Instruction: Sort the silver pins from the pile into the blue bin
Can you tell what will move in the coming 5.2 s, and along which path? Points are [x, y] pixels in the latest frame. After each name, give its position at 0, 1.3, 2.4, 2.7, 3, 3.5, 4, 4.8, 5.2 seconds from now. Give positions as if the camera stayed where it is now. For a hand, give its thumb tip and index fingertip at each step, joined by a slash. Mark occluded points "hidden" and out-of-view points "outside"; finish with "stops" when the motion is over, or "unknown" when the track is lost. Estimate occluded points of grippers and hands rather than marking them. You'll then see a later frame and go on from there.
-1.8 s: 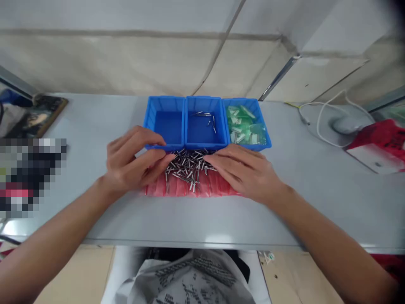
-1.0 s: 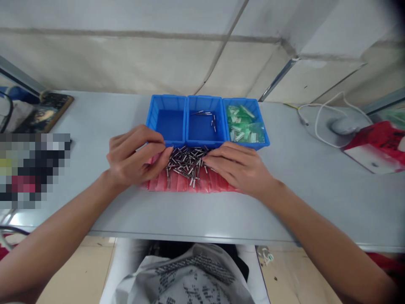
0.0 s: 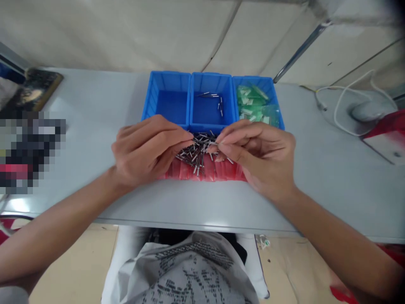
silver pin: hidden hidden [211, 133] [215, 115] hidden hidden hidden hidden hidden
silver pin: hidden hidden hidden hidden hidden [212, 140] [210, 141] [208, 142] [206, 146]
left hand: [185, 143]/[192, 142] [170, 133]/[166, 143] [199, 137]/[198, 137] [184, 112]/[188, 109] [179, 121]/[185, 107] [188, 130]/[196, 123] [198, 146]/[200, 147] [196, 143]/[196, 139] [202, 162]/[194, 149]
right hand: [222, 150]/[225, 146] [218, 150]/[206, 143] [227, 138]/[225, 130] [237, 120]/[235, 106] [214, 164]/[200, 157] [225, 142]/[208, 141] [229, 142]/[227, 138] [220, 149]/[221, 142] [222, 148]/[223, 142]

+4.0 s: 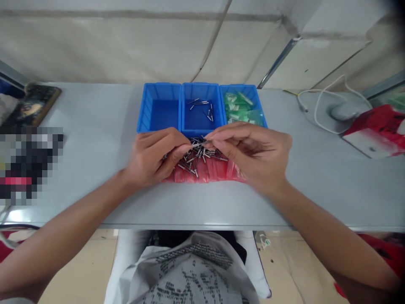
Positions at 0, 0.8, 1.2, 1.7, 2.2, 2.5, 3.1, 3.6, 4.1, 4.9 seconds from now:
silver pin: hidden hidden hidden hidden hidden [207, 142] [200, 146] [204, 145] hidden hidden
left hand: [189, 149]/[192, 150] [188, 146]/[187, 143] [193, 164]/[186, 152] [181, 142]/[171, 152] [180, 139]/[168, 154] [178, 137]/[166, 151] [189, 149]/[185, 148] [184, 157]/[171, 162] [188, 148]/[184, 149] [187, 149]/[186, 145]
right hand: [216, 144]/[214, 141] [209, 151]/[209, 145] [210, 150]/[210, 145] [207, 146]/[205, 145] [198, 161]/[188, 159] [214, 146]/[208, 144] [210, 150]/[210, 145] [213, 144]/[211, 142] [197, 169]/[188, 166] [215, 148]/[212, 142]

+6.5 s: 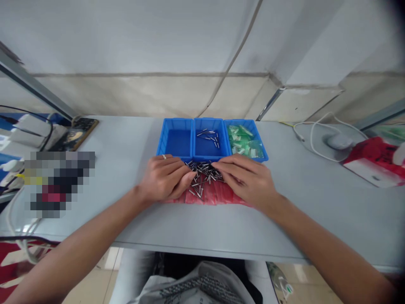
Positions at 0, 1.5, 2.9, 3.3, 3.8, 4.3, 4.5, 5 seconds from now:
silver pin: hidden [208, 171] [219, 163] hidden hidden hidden hidden hidden
left hand: [193, 172]/[187, 178] [197, 173]/[193, 176] [192, 168]/[180, 182] [193, 169]/[180, 181] [192, 169]/[180, 181] [191, 168]/[178, 180] [190, 167]/[176, 178] [191, 161]/[197, 153]
right hand: [221, 168]/[210, 166] [219, 174]/[218, 168] [227, 166]/[220, 163] [220, 171]/[215, 168] [222, 168]/[221, 162] [230, 155]/[225, 135] [225, 167]/[227, 132] [223, 165]/[214, 158]

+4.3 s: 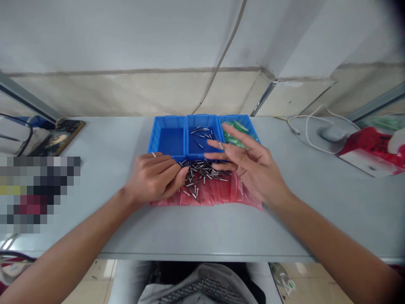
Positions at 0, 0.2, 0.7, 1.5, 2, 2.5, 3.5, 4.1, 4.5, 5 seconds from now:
silver pin: [221, 146] [215, 139] hidden hidden hidden hidden hidden hidden hidden hidden
silver pin: hidden hidden hidden hidden hidden [209, 162] [202, 169] hidden hidden hidden
left hand: [185, 167]/[171, 180] [183, 165]/[169, 179] [184, 159]/[191, 150] [183, 160]/[192, 152] [183, 160]/[192, 155] [192, 171]/[197, 159] [193, 171]/[191, 171] [183, 159]/[186, 150] [183, 159]/[187, 151] [186, 163]/[190, 155]
right hand: [226, 150]/[220, 129] [221, 164]/[221, 125] [220, 162]/[209, 155] [210, 174]/[199, 171] [213, 171]/[200, 173] [218, 163]/[211, 162] [213, 174]/[212, 168] [211, 178]/[201, 171] [200, 191]/[193, 194] [213, 165]/[208, 166]

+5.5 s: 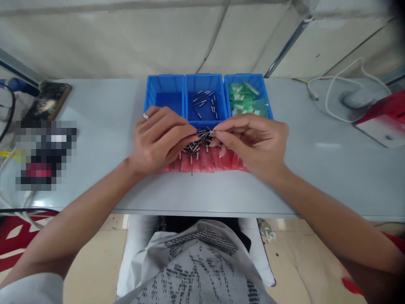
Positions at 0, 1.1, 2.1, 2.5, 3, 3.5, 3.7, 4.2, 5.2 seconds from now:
silver pin: hidden hidden [202, 160] [218, 135] [212, 144] hidden hidden hidden hidden
left hand: [194, 139]/[195, 136] [187, 136]/[186, 140] [181, 128]/[179, 135] [183, 130]/[182, 137] [184, 131]/[182, 137] [184, 130]/[182, 137] [185, 130]/[183, 137] [184, 128]/[181, 137] [196, 142]/[196, 140]
right hand: [217, 136]/[217, 133] [218, 134]/[217, 129] [205, 164]/[202, 169] [220, 136]/[219, 118] [211, 142]/[208, 138] [249, 99]/[217, 96] [227, 124]/[213, 111] [215, 143]/[203, 141] [214, 142]/[215, 139]

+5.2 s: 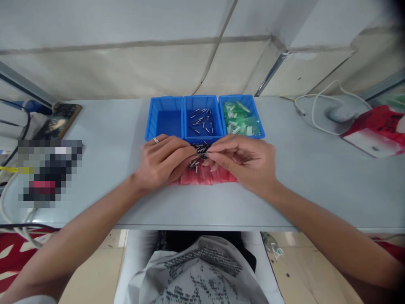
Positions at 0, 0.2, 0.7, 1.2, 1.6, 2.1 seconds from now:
left hand: [194, 156]/[194, 154] [192, 154]/[193, 152] [194, 156]/[192, 155] [193, 155]/[190, 155] [189, 155]/[186, 155] [169, 133]/[172, 137]
right hand: [210, 156]/[211, 154] [212, 155]/[211, 151] [211, 154]/[213, 152] [211, 155]/[212, 153] [212, 153]/[212, 149] [204, 169]/[191, 166]

